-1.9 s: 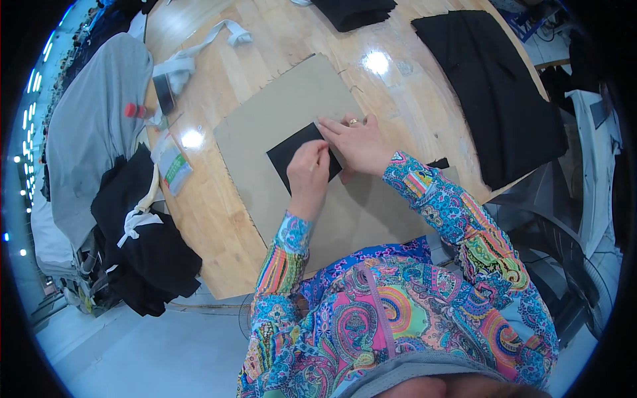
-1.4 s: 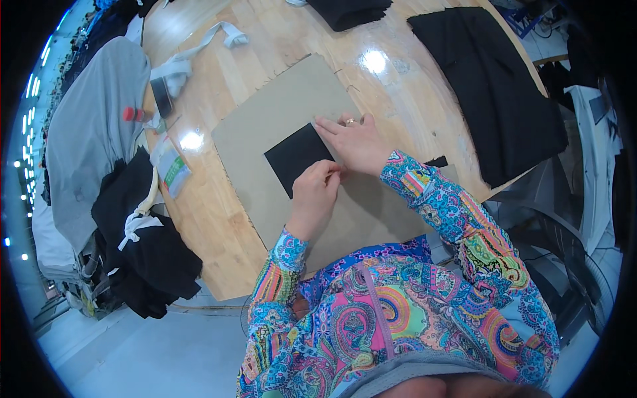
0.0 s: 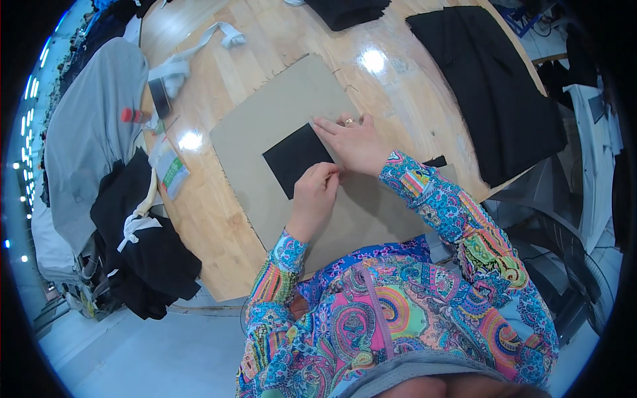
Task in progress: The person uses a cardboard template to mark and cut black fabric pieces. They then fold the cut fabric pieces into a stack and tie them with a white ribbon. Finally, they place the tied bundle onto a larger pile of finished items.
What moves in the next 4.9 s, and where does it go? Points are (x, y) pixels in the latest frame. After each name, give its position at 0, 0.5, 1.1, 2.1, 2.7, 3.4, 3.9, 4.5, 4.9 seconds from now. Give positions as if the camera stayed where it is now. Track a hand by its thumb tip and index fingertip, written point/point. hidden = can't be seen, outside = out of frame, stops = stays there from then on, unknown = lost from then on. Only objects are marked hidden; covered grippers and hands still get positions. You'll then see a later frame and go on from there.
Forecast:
cardboard template with pocket cutout: (314, 195) (314, 195) (314, 195) (314, 195) (313, 191) (356, 165) (236, 241) (197, 227) (209, 216)
thin marking pen: (332, 172) (303, 125) hidden (233, 239) (272, 238) (361, 200) (208, 245) (265, 245) (299, 227)
left hand: (335, 173)/(335, 170) (304, 124)/(302, 121) (325, 161)/(324, 159) (235, 228)/(237, 225) (262, 224)/(267, 226) (377, 226)/(369, 223) (239, 252)/(229, 266) (275, 251)/(267, 254) (316, 232)/(308, 231)
right hand: (345, 174)/(319, 125) (348, 179)/(320, 127) (349, 175)/(322, 125) (351, 173)/(329, 126) (362, 162)/(368, 150) (358, 161)/(362, 149) (409, 135)/(414, 115) (405, 171)/(415, 161) (496, 72)/(505, 68)

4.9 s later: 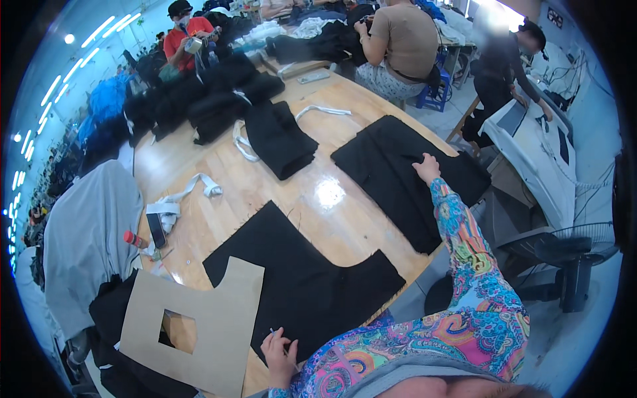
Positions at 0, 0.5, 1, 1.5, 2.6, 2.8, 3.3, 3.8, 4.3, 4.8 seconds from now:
thin marking pen: (279, 340) (221, 351) (199, 353) hidden (254, 265) (253, 265) (247, 272) (253, 273) (259, 248) hidden
left hand: (295, 343)/(287, 342) (219, 340)/(208, 340) (197, 344)/(194, 340) (209, 241)/(209, 236) (240, 268)/(258, 256) (231, 263)/(260, 254) (236, 259)/(262, 255) (243, 260)/(267, 255) (238, 254)/(240, 253) (173, 251)/(168, 253)
right hand: (413, 164)/(420, 157) (332, 257)/(329, 243) (368, 283)/(371, 270) (371, 266)/(375, 259) (278, 246)/(276, 252) (276, 242)/(273, 246) (273, 249)/(273, 252) (275, 250)/(273, 254) (291, 235)/(287, 234) (355, 233)/(354, 229)

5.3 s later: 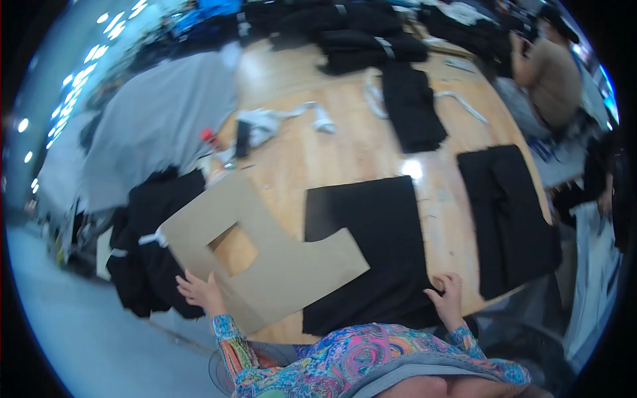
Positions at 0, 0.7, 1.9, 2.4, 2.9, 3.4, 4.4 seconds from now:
cardboard template with pocket cutout: (260, 254) (267, 257) (162, 206) (161, 208) (170, 200) stops
stack of black fabric panels: (506, 219) (506, 219) (506, 219) (504, 207) (506, 211) (513, 207) (511, 217)
left hand: (215, 275)/(188, 269) (216, 295)/(211, 297) (138, 236)/(135, 237) (167, 262)/(153, 265) (213, 265)/(200, 261) (226, 278)/(215, 275) (438, 234)/(438, 231)
right hand: (427, 292)/(437, 279) (436, 280)/(438, 275) (485, 246)/(490, 241) (459, 167)/(464, 160) (494, 190)/(500, 180) (462, 165)/(461, 158) (485, 282)/(488, 263)

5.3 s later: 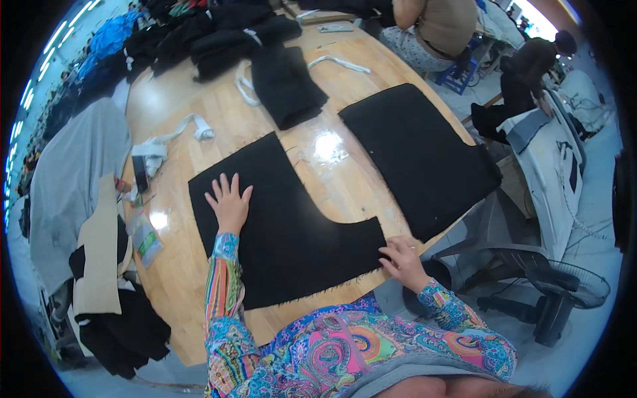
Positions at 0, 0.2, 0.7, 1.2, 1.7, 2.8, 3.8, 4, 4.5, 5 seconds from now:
stack of black fabric panels: (420, 157) (420, 157) (420, 158) (437, 171) (390, 177) (258, 227) (258, 231) (232, 236) (230, 236) (228, 243)
left hand: (248, 188)/(233, 174) (311, 175)/(310, 172) (380, 146)/(374, 154) (399, 111)/(385, 104) (331, 99)/(310, 85) (218, 263)/(197, 241) (212, 286)/(192, 270) (262, 260)/(256, 245) (325, 256)/(306, 233) (283, 295)/(269, 271)
right hand: (386, 261)/(385, 246) (419, 235)/(419, 212) (442, 240)/(438, 223) (476, 223)/(480, 205) (449, 222)/(446, 190) (377, 214)/(386, 204) (352, 268)/(355, 245) (304, 301)/(298, 260) (335, 315)/(320, 314) (291, 212)/(273, 210)

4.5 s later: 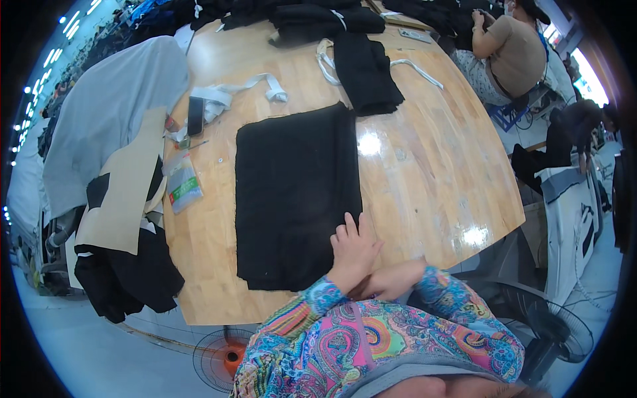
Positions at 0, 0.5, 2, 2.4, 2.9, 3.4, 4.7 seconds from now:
stack of black fabric panels: (297, 199) (290, 205) (317, 201) (319, 201) (305, 221) (294, 254) (329, 164)
narrow folded black fabric bundle: (366, 74) (366, 74) (366, 74) (368, 70) (376, 107) (387, 143) (387, 143)
white ribbon with cream end: (416, 68) (416, 68) (416, 68) (416, 68) (418, 72) (442, 102) (442, 102)
left hand: (374, 243)/(364, 217) (323, 271)/(318, 244) (277, 249)/(259, 232) (286, 256)/(265, 240) (267, 280)/(262, 265) (256, 304)/(251, 291) (288, 189)/(291, 136)
right hand: (371, 302)/(355, 298) (353, 194)/(337, 187) (352, 106)/(361, 83) (376, 105)/(364, 83) (388, 165)/(377, 139) (326, 279)/(320, 268) (384, 86)/(358, 92)

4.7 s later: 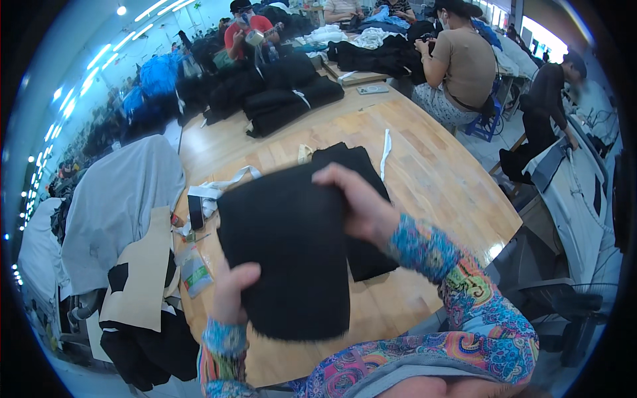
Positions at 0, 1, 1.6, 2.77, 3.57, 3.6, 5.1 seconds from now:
stack of black fabric panels: (289, 249) (356, 247) (361, 252) stops
white ribbon with cream end: (385, 154) (385, 154) (398, 233) (359, 214) (362, 229) (364, 229) (362, 250)
left hand: (258, 275)/(258, 233) (348, 289)/(346, 285) (271, 253)/(274, 249) (366, 199)/(369, 207) (340, 244)/(334, 245) (323, 247)/(317, 248) (350, 268)/(346, 262)
right hand: (317, 174)/(302, 183) (392, 239)/(394, 236) (428, 221)/(422, 221) (375, 230)/(370, 214) (407, 228)/(406, 229) (417, 229)/(417, 230) (385, 263)/(401, 273)

